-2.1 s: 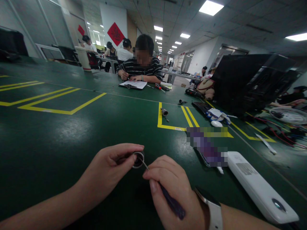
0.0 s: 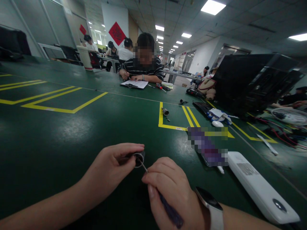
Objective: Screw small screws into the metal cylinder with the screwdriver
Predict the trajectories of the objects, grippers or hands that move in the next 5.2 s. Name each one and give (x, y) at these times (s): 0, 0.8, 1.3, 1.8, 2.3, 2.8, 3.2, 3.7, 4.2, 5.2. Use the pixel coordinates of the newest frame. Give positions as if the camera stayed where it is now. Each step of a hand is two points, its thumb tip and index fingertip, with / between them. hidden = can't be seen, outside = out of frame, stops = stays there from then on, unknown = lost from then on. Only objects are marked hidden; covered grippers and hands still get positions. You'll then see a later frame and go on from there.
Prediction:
small hollow metal cylinder: (138, 159) (138, 158) (137, 158) (137, 157) (135, 156) (132, 140) (128, 127) (123, 124) (124, 127) (125, 131)
purple-handled screwdriver: (160, 194) (159, 191) (156, 199) (157, 197) (159, 197) (166, 157) (154, 131) (148, 133) (146, 135) (146, 136)
left hand: (137, 157)/(147, 150) (137, 157)/(146, 147) (136, 158)/(146, 151) (138, 156)/(146, 150) (138, 154)/(146, 149) (135, 146)/(138, 134) (137, 132)/(130, 127) (134, 126)/(127, 129) (133, 128)/(127, 130) (133, 129)/(128, 133)
right hand: (153, 191)/(139, 188) (151, 188)/(140, 184) (147, 194)/(138, 191) (149, 191)/(139, 189) (151, 196)/(140, 192) (159, 154)/(153, 153) (149, 127)/(147, 129) (141, 130)/(142, 131) (140, 130)/(136, 136) (142, 132)/(137, 138)

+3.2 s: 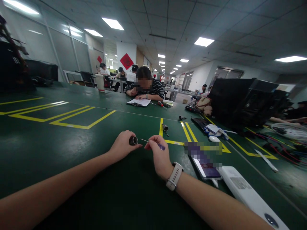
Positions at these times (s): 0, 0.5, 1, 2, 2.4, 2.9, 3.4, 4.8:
purple-handled screwdriver: (153, 144) (149, 145) stops
right hand: (150, 141)/(149, 142) (144, 143)/(145, 144) (143, 143)/(140, 148) (145, 145)/(141, 149) (148, 143)/(145, 145) stops

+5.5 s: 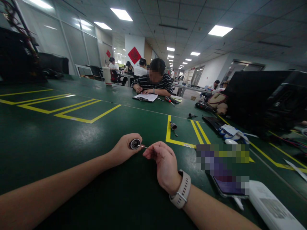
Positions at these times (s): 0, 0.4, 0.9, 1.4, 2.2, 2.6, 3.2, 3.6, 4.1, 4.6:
right hand: (155, 148)/(150, 151) (156, 146)/(151, 149) (156, 147)/(151, 150) (155, 147)/(151, 150) (155, 148)/(151, 151) (157, 147)/(153, 150) (156, 148)/(151, 152) (154, 150)/(150, 154) (154, 149)/(149, 154) (145, 151)/(139, 155)

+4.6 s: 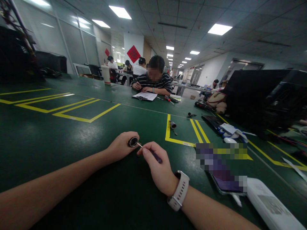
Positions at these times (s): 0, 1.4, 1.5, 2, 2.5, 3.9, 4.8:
right hand: (144, 149)/(138, 154) (150, 144)/(144, 148) (149, 145)/(144, 149) (151, 144)/(146, 148) (151, 146)/(145, 151) (155, 144)/(150, 147) (153, 146)/(149, 151)

